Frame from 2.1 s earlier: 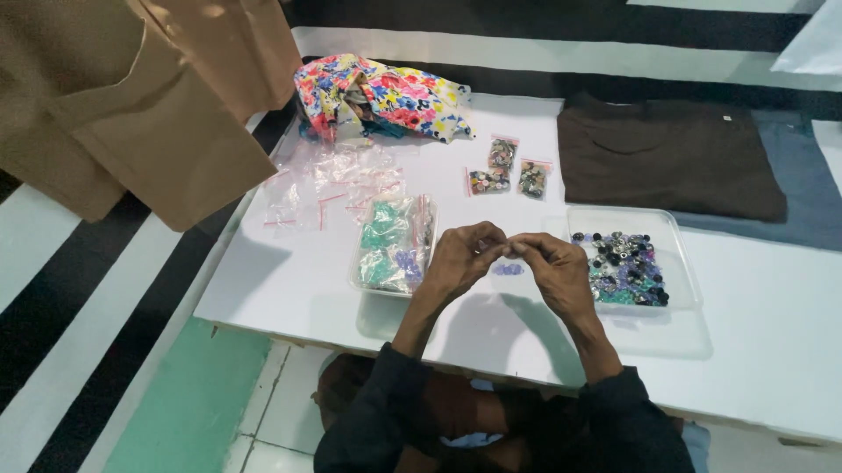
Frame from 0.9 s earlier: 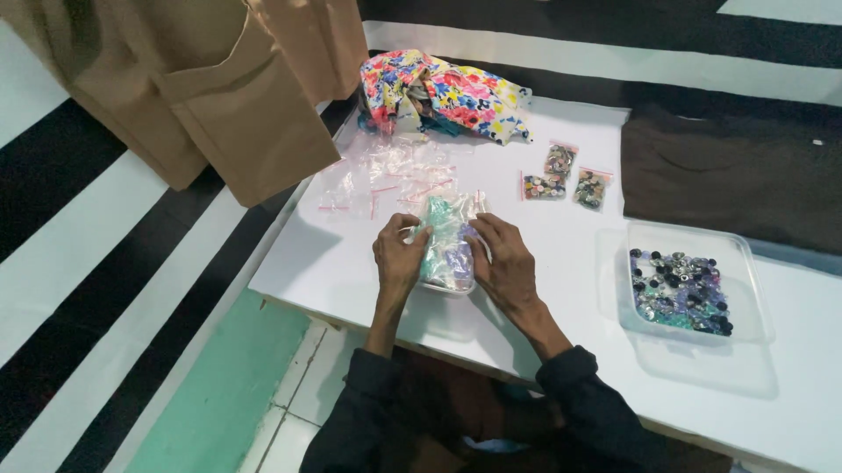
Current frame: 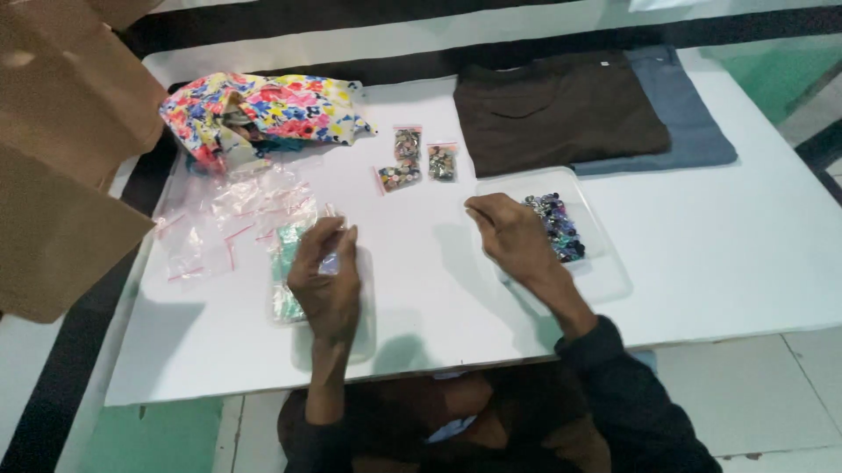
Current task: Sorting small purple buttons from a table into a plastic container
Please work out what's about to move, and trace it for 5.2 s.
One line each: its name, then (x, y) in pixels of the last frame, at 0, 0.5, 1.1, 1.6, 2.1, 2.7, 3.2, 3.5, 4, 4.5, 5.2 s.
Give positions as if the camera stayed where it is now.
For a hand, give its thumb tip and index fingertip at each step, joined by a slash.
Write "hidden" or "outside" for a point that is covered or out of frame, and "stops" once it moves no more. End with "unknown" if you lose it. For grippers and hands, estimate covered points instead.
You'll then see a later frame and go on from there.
left hand: (352, 229)/(339, 219) (521, 230)/(526, 225) (516, 226)/(517, 225) (517, 208)/(521, 205) (520, 237)/(525, 228) (499, 226)/(513, 207) (505, 227)/(521, 196) (514, 234)/(523, 222) (503, 237)/(505, 233) (508, 224)/(513, 220) (500, 211)/(506, 217)
right hand: (471, 210)/(465, 205) (553, 217)/(547, 213) (535, 211)/(526, 212) (544, 194)/(530, 188) (545, 225)/(539, 226) (543, 218)/(539, 214) (533, 234)/(528, 230) (541, 202)/(538, 194) (543, 239)/(541, 232) (552, 221)/(544, 223) (522, 230)/(522, 225)

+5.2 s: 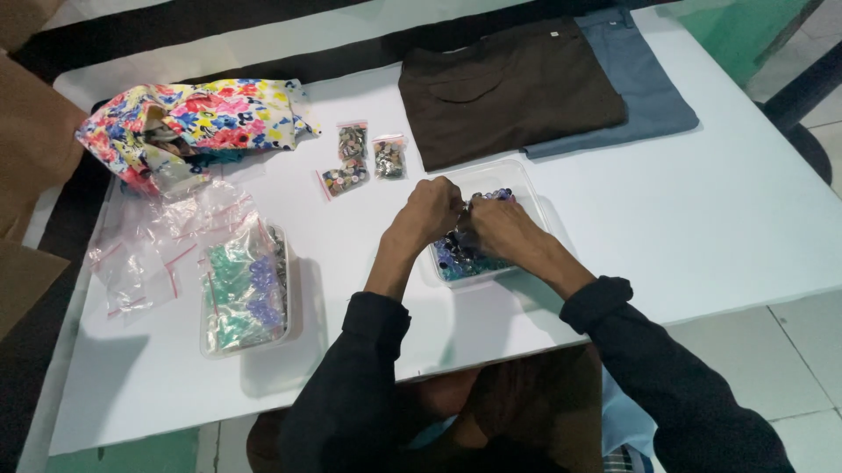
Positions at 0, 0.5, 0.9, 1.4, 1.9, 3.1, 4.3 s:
bunch of small purple buttons: hidden hidden hidden hidden hidden (473, 197) (451, 196)
left hand: (451, 210)/(458, 215) (466, 219)/(473, 223) (460, 219)/(465, 221) (459, 214)/(459, 204) (453, 212)/(451, 201) (467, 191)/(467, 183) (446, 202)/(455, 185)
right hand: (475, 229)/(474, 223) (502, 219)/(503, 218) (501, 218)/(498, 214) (477, 237)/(481, 231) (473, 221)/(472, 214) (485, 196)/(478, 190) (446, 200)/(445, 191)

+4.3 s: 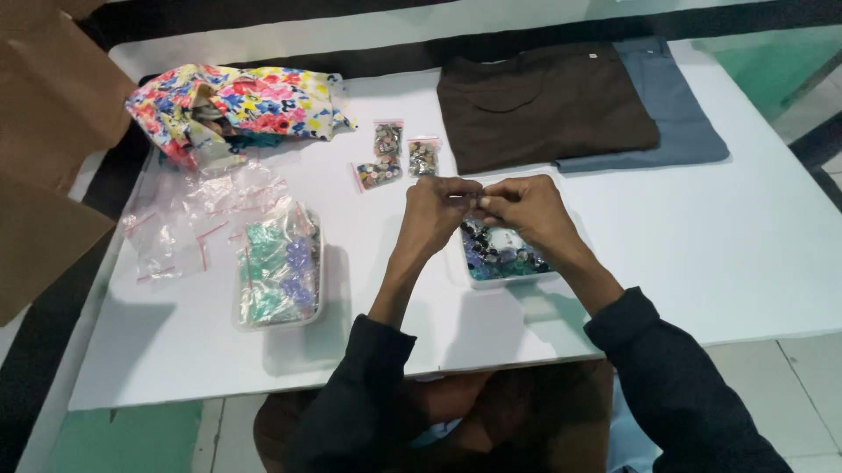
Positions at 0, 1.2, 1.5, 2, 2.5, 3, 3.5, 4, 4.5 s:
bunch of small purple buttons: (478, 200) (423, 236) (408, 241) stops
left hand: (474, 204)/(484, 188) (411, 240)/(409, 221) (479, 219)/(484, 206) (493, 241)/(507, 232) (506, 219)/(512, 214) (514, 212)/(518, 201) (509, 211)/(517, 208) (502, 202)/(519, 197) (492, 217)/(499, 218)
right hand: (475, 202)/(475, 193) (426, 225)/(421, 214) (488, 222)/(483, 217) (524, 237)/(531, 226) (545, 234)/(538, 227) (517, 251)/(518, 246) (541, 243)/(544, 234) (504, 256)/(512, 254) (525, 228)/(523, 218)

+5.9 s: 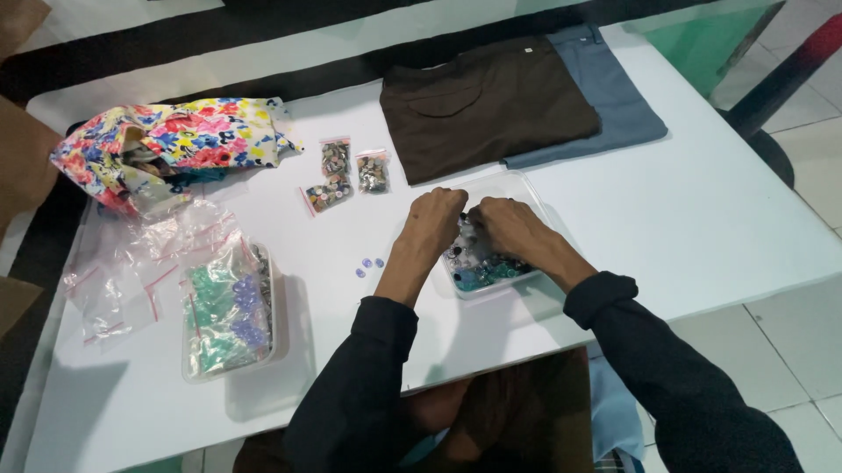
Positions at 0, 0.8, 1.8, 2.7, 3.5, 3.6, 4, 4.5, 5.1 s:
bunch of small purple buttons: hidden hidden (473, 203) (480, 208) (378, 262) (373, 267) (376, 272) (379, 271) (373, 265)
left hand: (445, 221)/(455, 212) (454, 223)/(462, 219) (462, 202)/(473, 197) (473, 202)/(475, 193) (366, 272)/(372, 258) (363, 279)/(368, 266) (363, 282)/(363, 267) (366, 281)/(360, 264) (366, 275)/(347, 250)
right hand: (485, 226)/(487, 226) (490, 218)/(486, 212) (485, 202)/(477, 201) (486, 200)/(481, 203) (384, 265)/(377, 259) (382, 273)/(375, 266) (383, 282)/(379, 260) (386, 274)/(386, 260) (382, 271)/(383, 240)

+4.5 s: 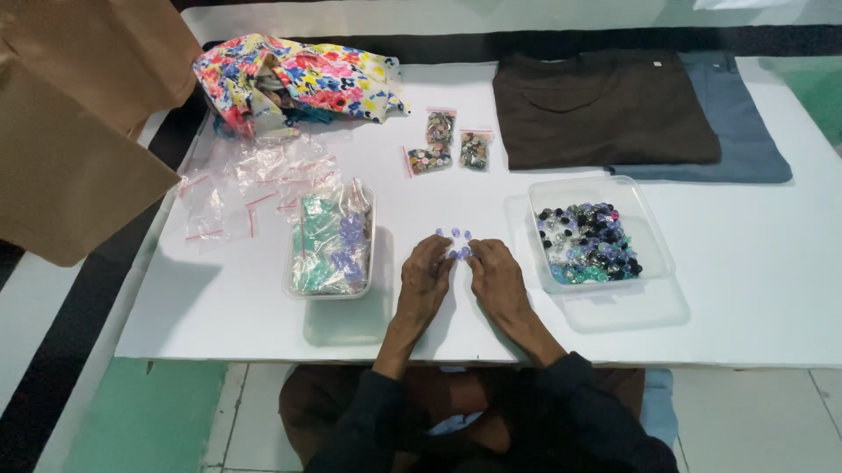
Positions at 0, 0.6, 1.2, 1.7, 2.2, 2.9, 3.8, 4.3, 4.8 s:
left hand: (452, 258)/(451, 241) (448, 253)/(436, 225) (454, 257)/(445, 230) (456, 254)/(448, 226) (539, 232)/(548, 230) (551, 221)/(568, 218) (549, 214)/(556, 223) (559, 211)/(566, 212) (563, 211)/(572, 212)
right hand: (469, 257)/(471, 244) (465, 253)/(472, 225) (463, 253)/(467, 229) (465, 253)/(469, 227) (563, 222)/(557, 215) (577, 219)/(581, 218) (591, 223)/(581, 212) (591, 206)/(583, 201) (591, 206)/(588, 201)

